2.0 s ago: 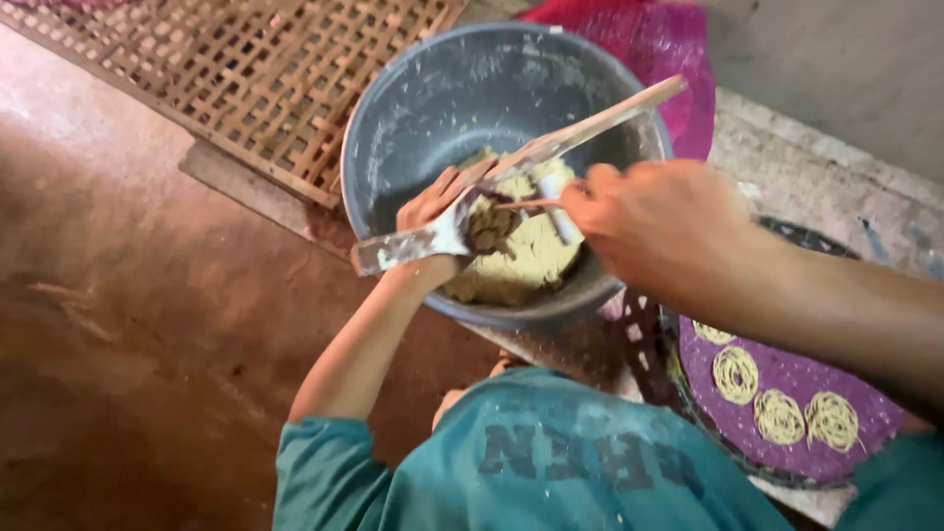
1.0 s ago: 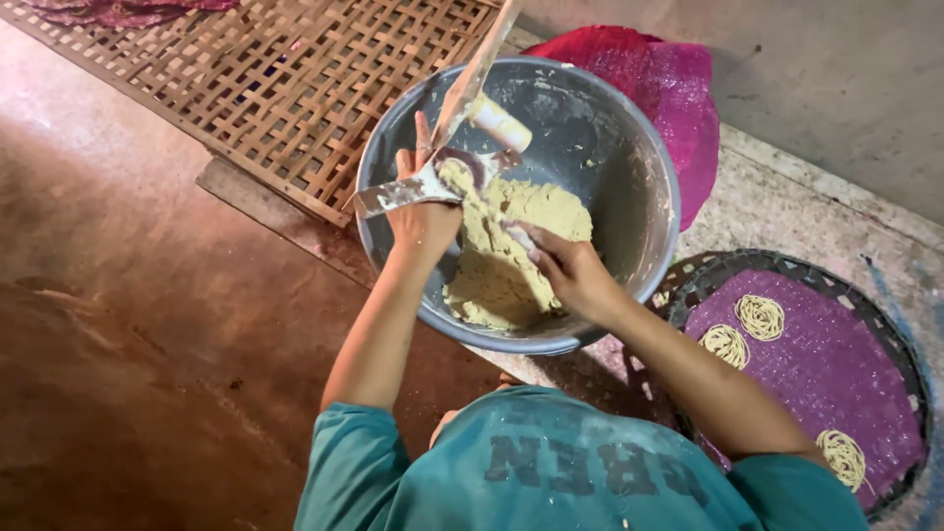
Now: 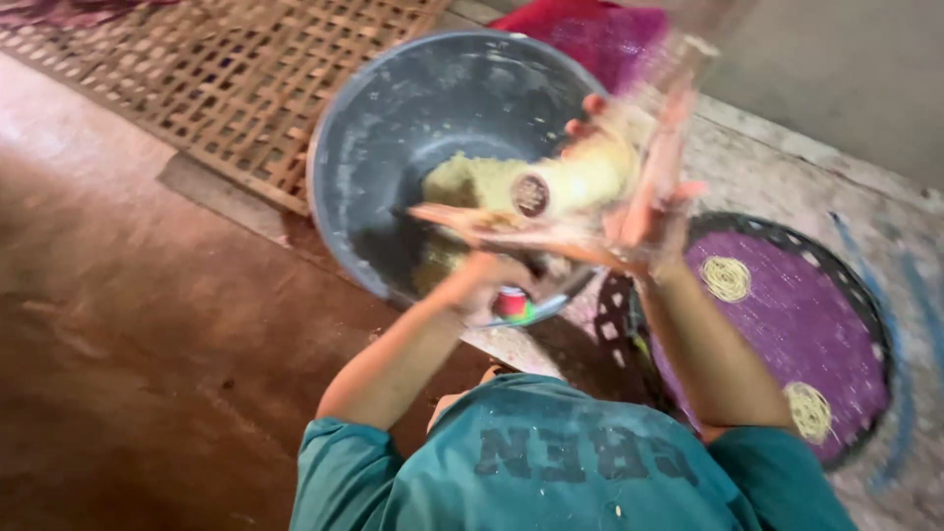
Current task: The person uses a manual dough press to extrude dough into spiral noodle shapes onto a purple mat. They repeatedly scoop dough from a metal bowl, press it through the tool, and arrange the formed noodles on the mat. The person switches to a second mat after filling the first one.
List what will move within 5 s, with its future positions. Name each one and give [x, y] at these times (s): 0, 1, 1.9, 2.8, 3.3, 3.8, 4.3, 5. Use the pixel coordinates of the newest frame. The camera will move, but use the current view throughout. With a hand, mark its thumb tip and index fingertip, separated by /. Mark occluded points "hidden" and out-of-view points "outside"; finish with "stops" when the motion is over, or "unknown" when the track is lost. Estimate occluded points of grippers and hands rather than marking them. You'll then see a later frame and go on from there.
wooden dough press: [583, 207] [840, 344] [841, 352] [844, 325] [858, 328] [862, 326] [921, 367] [901, 344]
metal dough scooping utensil: [492, 216] [436, 246] stops
left hand: [535, 283]/[551, 260] [787, 395]/[823, 349] [781, 243]/[799, 243] [783, 216]/[807, 221] [792, 217]/[835, 224] [743, 326]/[768, 308] [860, 235]/[896, 254] [843, 229]/[857, 245]
right hand: [679, 185]/[604, 121] outside [891, 411]/[826, 440] [892, 386]/[851, 427] [905, 385]/[867, 423] [909, 382]/[869, 397] outside/[910, 465] outside/[915, 445]

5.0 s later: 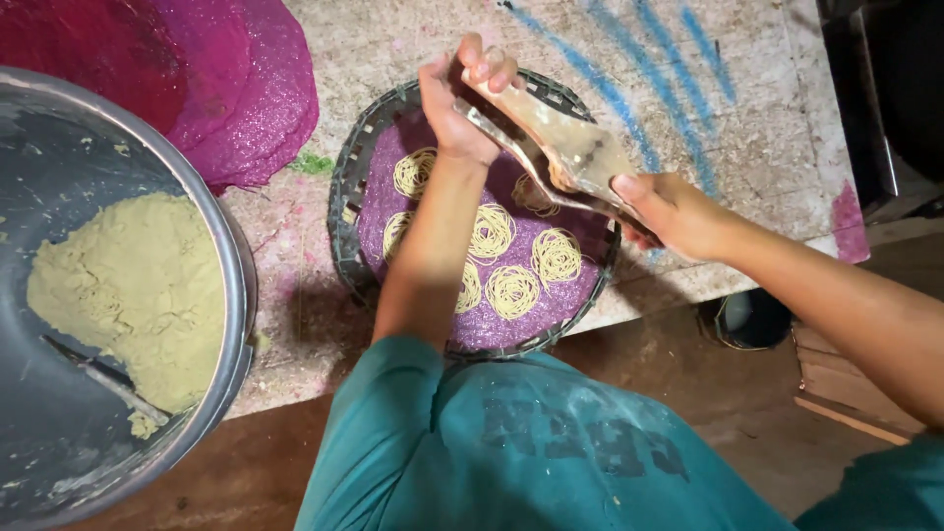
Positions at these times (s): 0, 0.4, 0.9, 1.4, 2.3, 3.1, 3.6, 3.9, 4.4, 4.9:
wooden dough press: [565, 152] [577, 140] [603, 137] [634, 111] [759, 172] [490, 144] [482, 143] [491, 111] [516, 105] [534, 84]
left hand: [447, 60]/[468, 73] [452, 37]/[473, 49] [482, 49]/[534, 43] [523, 161]/[530, 129] [532, 155]/[528, 157] [350, 63]/[391, 89] [344, 65]/[375, 89] [343, 29]/[377, 54] [379, 28]/[414, 39] [481, 136]/[485, 115]
right hand: [623, 179]/[631, 231] [630, 166]/[639, 212] [658, 167]/[667, 208] [674, 161]/[663, 187] [798, 249]/[716, 233] [548, 154]/[571, 199] [539, 146]/[567, 193] [548, 117]/[548, 139] [571, 112]/[580, 132] [575, 108]/[583, 130]

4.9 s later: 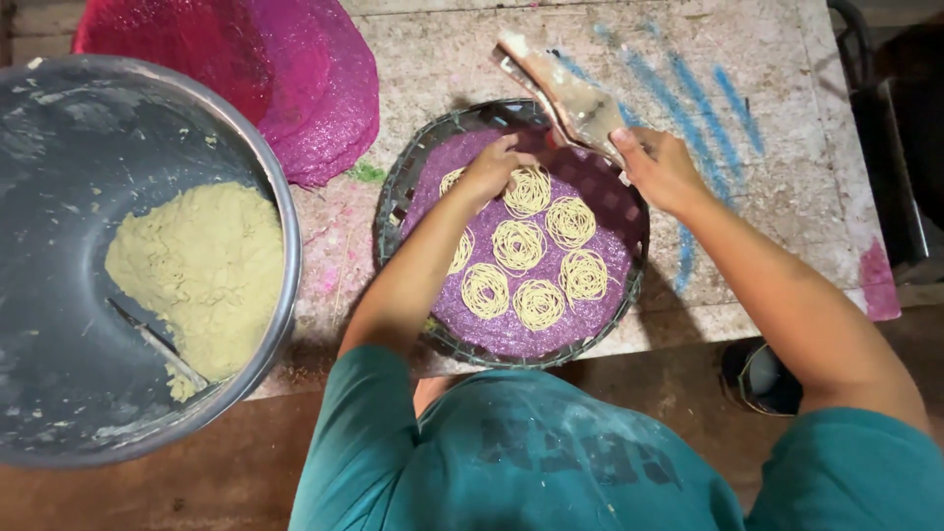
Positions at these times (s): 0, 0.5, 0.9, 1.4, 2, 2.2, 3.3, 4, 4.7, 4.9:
wooden dough press: [578, 109] [664, 121] [731, 157] [656, 160] outside [151, 509] outside outside outside outside
metal dough scooping utensil: [158, 344] [158, 344] [158, 344] [158, 344] [158, 344] [158, 344] hidden [159, 388] outside outside
left hand: [523, 156]/[527, 139] [525, 154]/[525, 150] [525, 144]/[515, 136] [549, 199]/[559, 126] outside/[352, 464] [101, 525]/[115, 466] outside outside [0, 411]/outside outside
right hand: [615, 131]/[619, 154] [706, 161]/[662, 191] [768, 212]/[711, 238] [711, 244]/[672, 230] [387, 527]/[402, 471] [221, 515]/[240, 470] [126, 325]/[139, 320] [106, 415]/[125, 400] outside outside

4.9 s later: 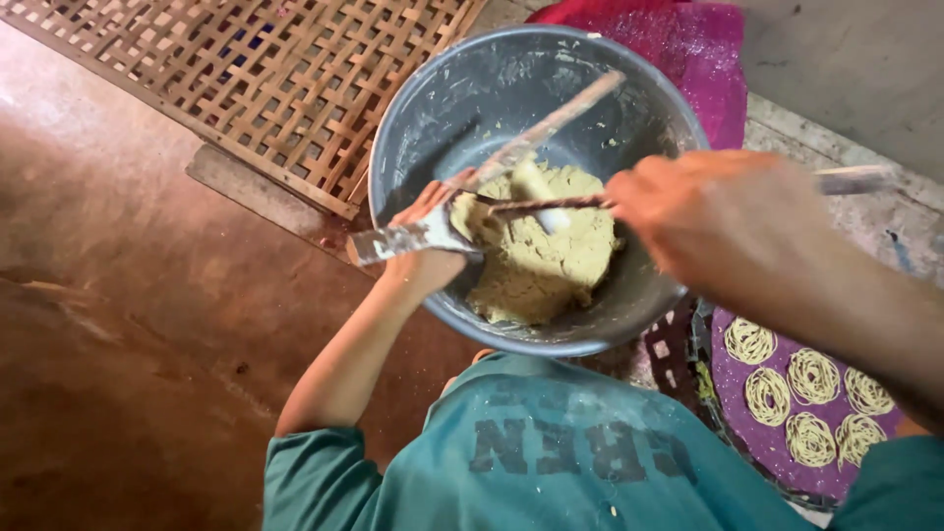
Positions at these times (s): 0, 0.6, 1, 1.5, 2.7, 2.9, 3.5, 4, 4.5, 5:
wooden dough press: [475, 207] [458, 153] [474, 144] [586, 205] outside outside [910, 392] [864, 390] [832, 364] [853, 362]
metal dough scooping utensil: [649, 195] [520, 212] [531, 202] hidden [615, 257] stops
purple mesh mat: [811, 381] [811, 381] [811, 381] [811, 381] [811, 381] [775, 334] [794, 366] [913, 372] stops
round dark woven tray: [804, 372] [804, 372] [804, 372] [804, 372] [752, 320] [760, 329] [784, 367] [905, 372] stops
left hand: [493, 227]/[487, 172] [468, 185]/[442, 125] [473, 180]/[460, 113] [543, 287]/[556, 253] [759, 216]/[735, 181] [713, 223]/[717, 213] [674, 329]/[671, 282] [820, 260]/[868, 266] [777, 249]/[797, 262] [796, 238]/[817, 255]
right hand: [624, 209]/[625, 207] [536, 234]/[523, 207] [540, 217]/[528, 188] [676, 215]/[657, 136] [904, 530]/[910, 474] outside/[899, 503] [928, 487]/[873, 421] [903, 444]/[826, 471] [869, 416]/[825, 451] [893, 417]/[860, 462]

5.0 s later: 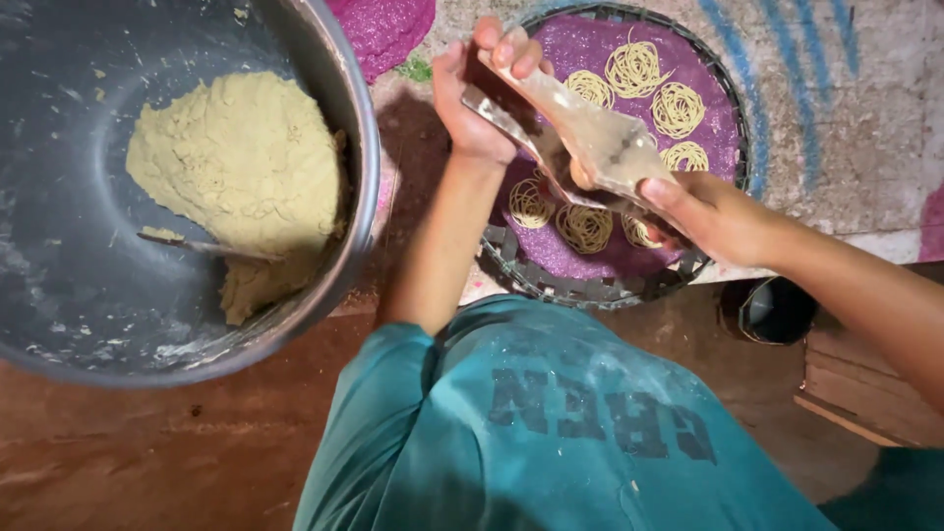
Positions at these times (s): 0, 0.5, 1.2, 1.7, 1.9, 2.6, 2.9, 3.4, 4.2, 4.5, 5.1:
wooden dough press: [590, 152] [599, 139] [620, 105] [702, 98] [654, 89] [543, 74] [537, 51] [537, 40] [569, 16] outside [794, 165]
spiral noodle coil: [531, 204] [531, 204] [523, 200] [312, 140] hidden hidden hidden hidden hidden hidden hidden
left hand: [457, 42]/[485, 51] [461, 35]/[493, 38] [523, 222]/[511, 169] [308, 164]/[314, 127] [393, 109]/[385, 41] outside/[447, 3] outside outside [472, 22]/[503, 49] [455, 97]/[443, 67] [460, 140]/[457, 123]
right hand: [653, 185]/[656, 237] [661, 174]/[664, 217] [674, 162]/[637, 185] [768, 169]/[683, 151] [721, 127]/[655, 166] [605, 86]/[618, 146] [595, 67]/[607, 115] [592, 56]/[607, 106] [623, 44]/[628, 82] [682, 20]/[664, 63] [771, 206]/[813, 219]

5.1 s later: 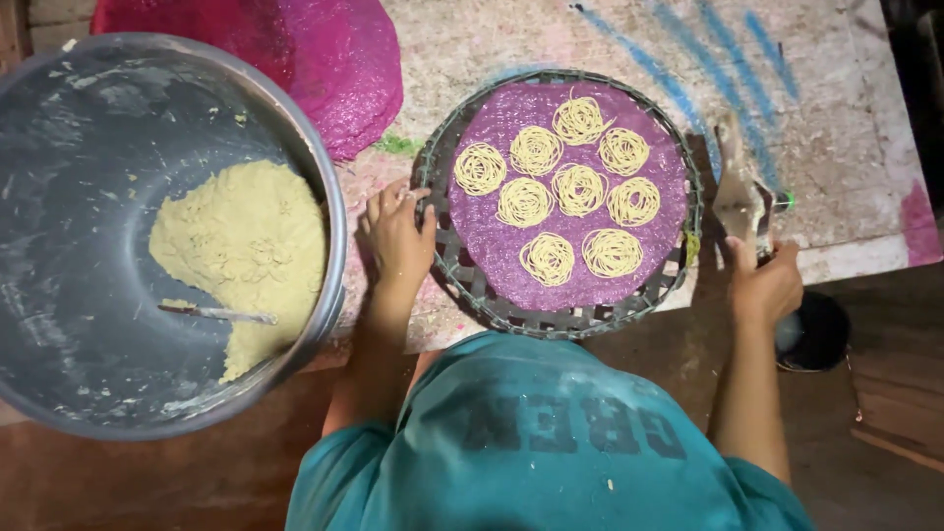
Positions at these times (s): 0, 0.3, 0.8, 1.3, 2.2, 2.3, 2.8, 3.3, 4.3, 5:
wooden dough press: [742, 202] [726, 218] [733, 253] stops
purple mesh mat: [568, 195] [568, 195] [572, 198] [550, 202] [780, 79] stops
round dark woven tray: [558, 204] [563, 204] [566, 229] stops
magenta mesh mat: [336, 66] [336, 66] [336, 66] [336, 66] [336, 66] [336, 66] [316, 82] [345, 41] [639, 2] [690, 242]
left hand: [430, 212]/[426, 198] [460, 212]/[444, 202] [463, 214]/[447, 204] [448, 205]/[439, 208] [667, 53]/[662, 38] [609, 57]/[607, 40] [341, 145]/[290, 123] [384, 138]/[357, 96] [556, 74]/[580, 31] [579, 251]/[616, 233]
right hand: [730, 241]/[771, 250] [716, 248]/[758, 255] [677, 177]/[692, 163] [654, 172]/[668, 162] outside [916, 153]/outside [800, 263]/[807, 257] [785, 290]/[793, 283] [805, 257]/[810, 244] [768, 235]/[767, 224]

